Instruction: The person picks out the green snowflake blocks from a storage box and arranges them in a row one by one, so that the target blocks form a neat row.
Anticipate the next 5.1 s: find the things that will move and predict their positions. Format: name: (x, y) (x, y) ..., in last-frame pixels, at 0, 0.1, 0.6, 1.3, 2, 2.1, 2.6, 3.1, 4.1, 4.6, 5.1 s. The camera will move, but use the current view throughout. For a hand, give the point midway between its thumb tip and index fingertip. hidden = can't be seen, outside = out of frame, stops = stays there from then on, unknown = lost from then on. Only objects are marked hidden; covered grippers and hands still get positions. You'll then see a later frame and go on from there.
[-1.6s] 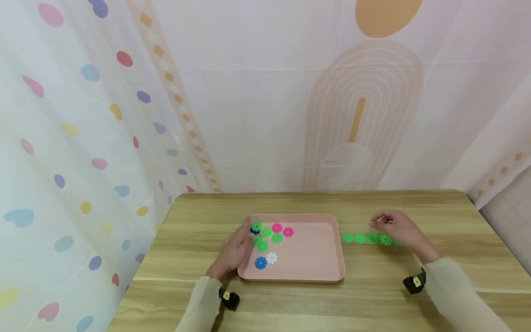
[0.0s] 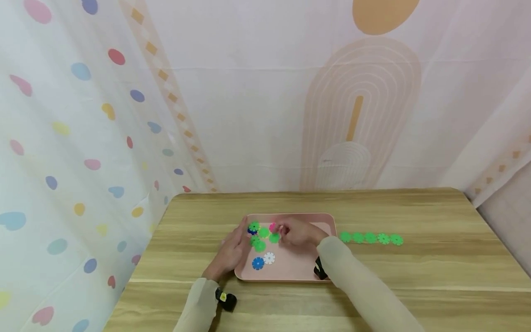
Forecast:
green snowflake block: (275, 238) (275, 238) (273, 238) (274, 239) (276, 242) (276, 242) (284, 238) (303, 224) (375, 220) (407, 229) (410, 237)
right hand: (266, 235) (265, 235) (263, 237) (264, 239) (269, 237) (268, 238) (271, 232) (290, 221) (362, 216) (393, 224) (397, 233)

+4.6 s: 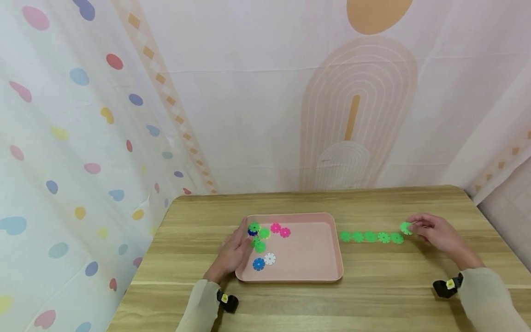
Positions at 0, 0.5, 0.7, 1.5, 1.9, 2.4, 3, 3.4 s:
green snowflake block: (407, 228) (410, 236) stops
right hand: (393, 223) (398, 231) (397, 233) (395, 234) (396, 233) (387, 225) (338, 213) (303, 217)

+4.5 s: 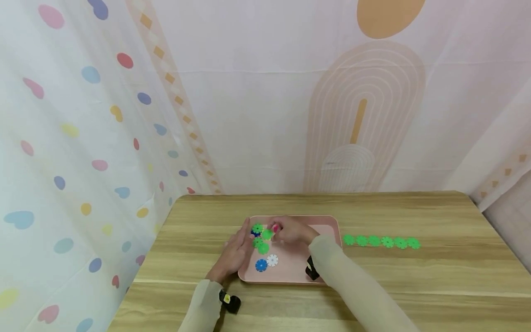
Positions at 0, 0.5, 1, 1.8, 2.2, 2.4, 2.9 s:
green snowflake block: (267, 234) (266, 233) (267, 235) (267, 238) (272, 241) (275, 239) (284, 234)
right hand: (258, 234) (254, 234) (254, 235) (257, 236) (260, 236) (264, 234) (272, 229)

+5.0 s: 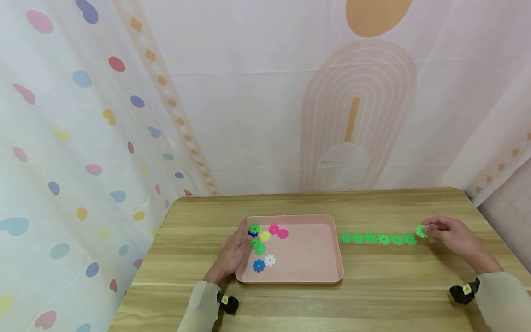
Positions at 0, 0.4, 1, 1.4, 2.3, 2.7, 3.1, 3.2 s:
green snowflake block: (421, 231) (424, 236) (422, 239) stops
right hand: (407, 226) (410, 231) (408, 234) (407, 236) (407, 227) (374, 219) (337, 221) (327, 223)

